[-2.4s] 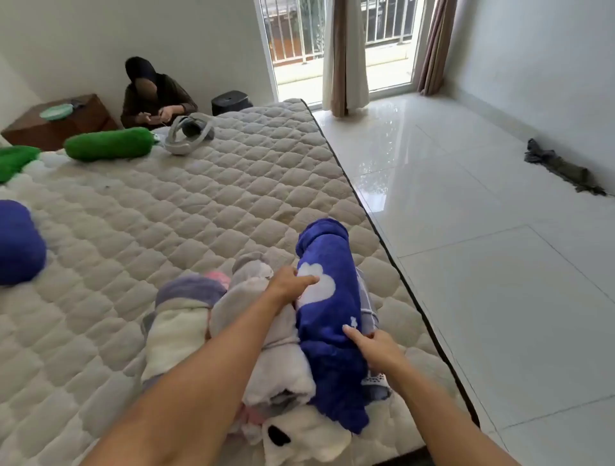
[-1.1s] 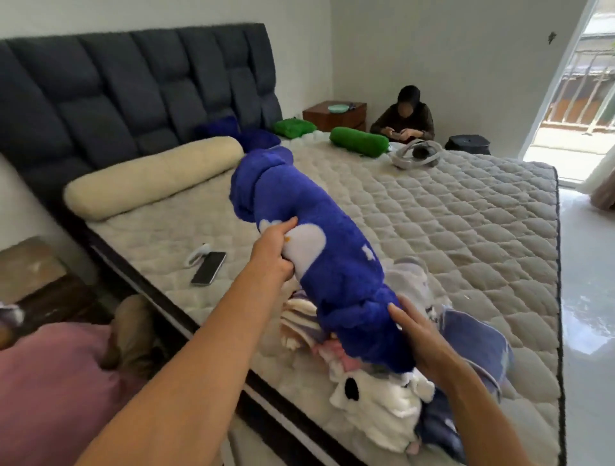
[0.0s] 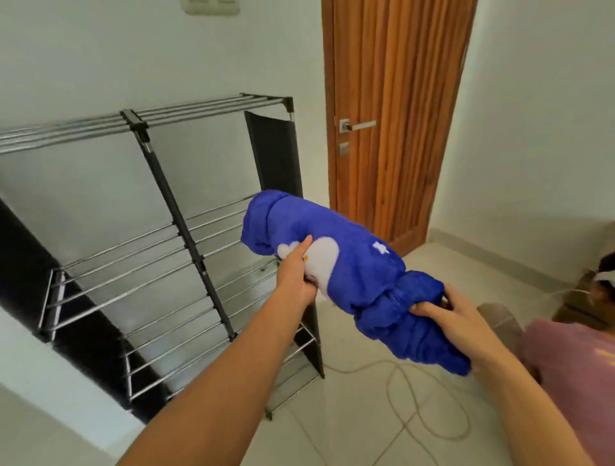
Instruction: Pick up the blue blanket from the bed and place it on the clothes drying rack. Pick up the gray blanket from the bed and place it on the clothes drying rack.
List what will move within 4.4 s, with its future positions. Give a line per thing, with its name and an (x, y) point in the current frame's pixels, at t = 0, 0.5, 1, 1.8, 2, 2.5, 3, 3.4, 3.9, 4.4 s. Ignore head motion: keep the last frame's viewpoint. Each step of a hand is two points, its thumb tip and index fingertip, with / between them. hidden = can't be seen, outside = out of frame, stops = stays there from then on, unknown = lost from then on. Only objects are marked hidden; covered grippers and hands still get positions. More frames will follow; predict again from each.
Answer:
blue blanket with cloud print: (351, 272) (283, 214) (269, 204) (286, 219) stops
left hand: (311, 236)/(311, 242) (256, 185)/(251, 192) (251, 184)/(241, 187) (369, 253)/(369, 249) (463, 347)/(465, 343) unknown
right hand: (410, 305)/(410, 288) (319, 228)/(323, 217) (292, 211)/(298, 211) (384, 277)/(390, 284) (511, 395)/(512, 398) unknown

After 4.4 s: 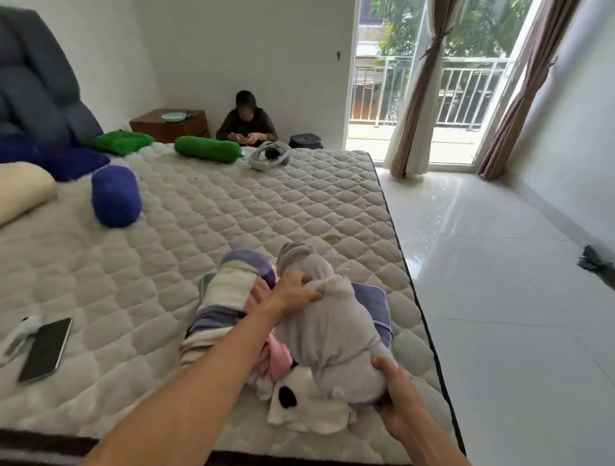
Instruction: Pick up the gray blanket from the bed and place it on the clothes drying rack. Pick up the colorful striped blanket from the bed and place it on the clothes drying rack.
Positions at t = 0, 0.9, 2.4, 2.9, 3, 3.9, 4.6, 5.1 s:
colorful striped blanket: (226, 306) (226, 306) (226, 306) (226, 306) (226, 306) (226, 306) (239, 317) (247, 327)

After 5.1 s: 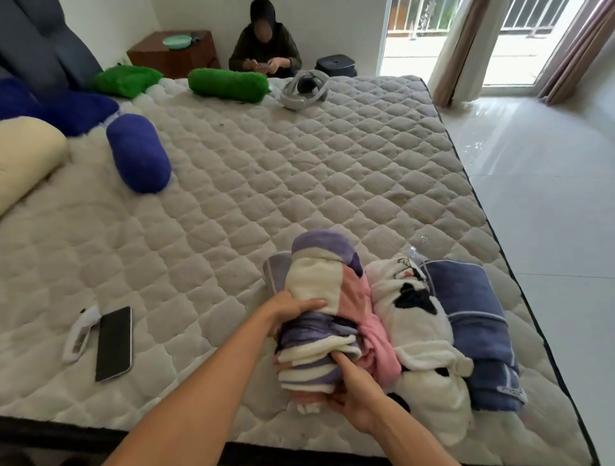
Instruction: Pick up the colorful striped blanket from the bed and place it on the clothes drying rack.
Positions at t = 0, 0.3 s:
left hand: (327, 301)/(312, 298) (309, 300)/(308, 308)
right hand: (331, 350)/(323, 355) (317, 347)/(314, 349)

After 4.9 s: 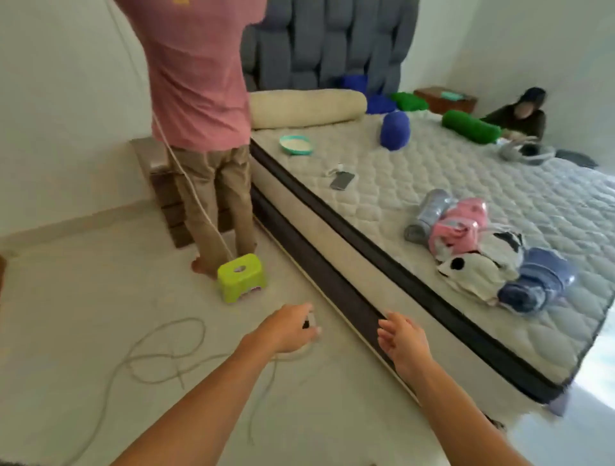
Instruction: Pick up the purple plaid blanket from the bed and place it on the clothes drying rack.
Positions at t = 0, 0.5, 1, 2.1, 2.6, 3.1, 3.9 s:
purple plaid blanket: (538, 281) (538, 281) (538, 281) (549, 284) (559, 280) (471, 215) outside
left hand: (319, 330)/(310, 314) (486, 315)/(471, 309) (525, 278)/(518, 281) (562, 257)/(555, 254) (540, 244)/(543, 242) (424, 213)/(430, 206) outside
right hand: (385, 316)/(382, 319) (553, 336)/(537, 339) (559, 317)/(548, 326) (567, 305)/(557, 306) (584, 316)/(581, 317) (514, 242)/(519, 229) (174, 410)/(164, 376)

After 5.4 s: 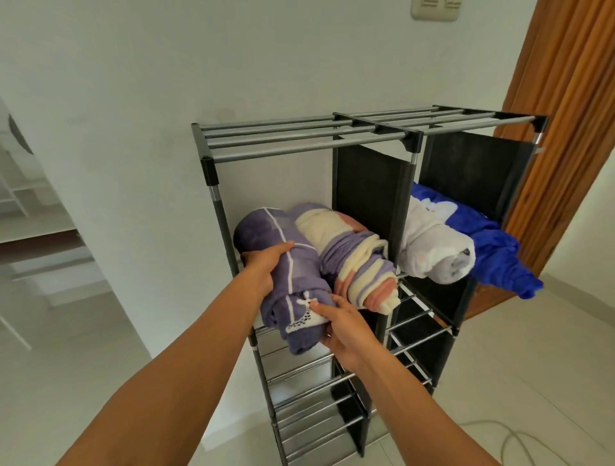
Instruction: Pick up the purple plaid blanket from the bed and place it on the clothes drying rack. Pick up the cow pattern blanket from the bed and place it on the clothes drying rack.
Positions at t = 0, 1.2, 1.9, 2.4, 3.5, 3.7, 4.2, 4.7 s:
left hand: (298, 239)/(257, 256) outside unknown
right hand: (309, 304)/(310, 297) outside unknown

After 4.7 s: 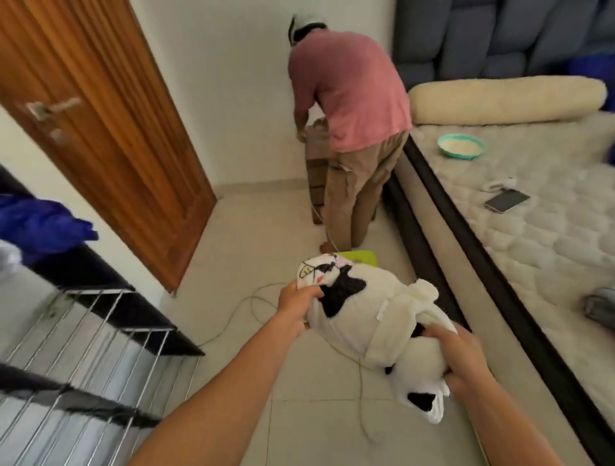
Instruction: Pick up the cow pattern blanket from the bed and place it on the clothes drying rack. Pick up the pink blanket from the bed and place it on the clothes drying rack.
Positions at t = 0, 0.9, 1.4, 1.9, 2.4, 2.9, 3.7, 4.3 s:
cow pattern blanket: (377, 327) (167, 292) (102, 290) (108, 296) (92, 297) (83, 277) hidden hidden
left hand: (322, 297)/(321, 286) (112, 305)/(100, 313) (39, 288)/(29, 299) (91, 303)/(94, 315) (74, 296)/(60, 303) (107, 291)/(93, 291) (395, 293)/(396, 293) outside
right hand: (420, 331)/(420, 323) (197, 279)/(198, 275) (131, 282)/(132, 279) (131, 289)/(132, 287) (105, 295)/(114, 287) (163, 276)/(174, 271) (488, 347)/(486, 348) outside

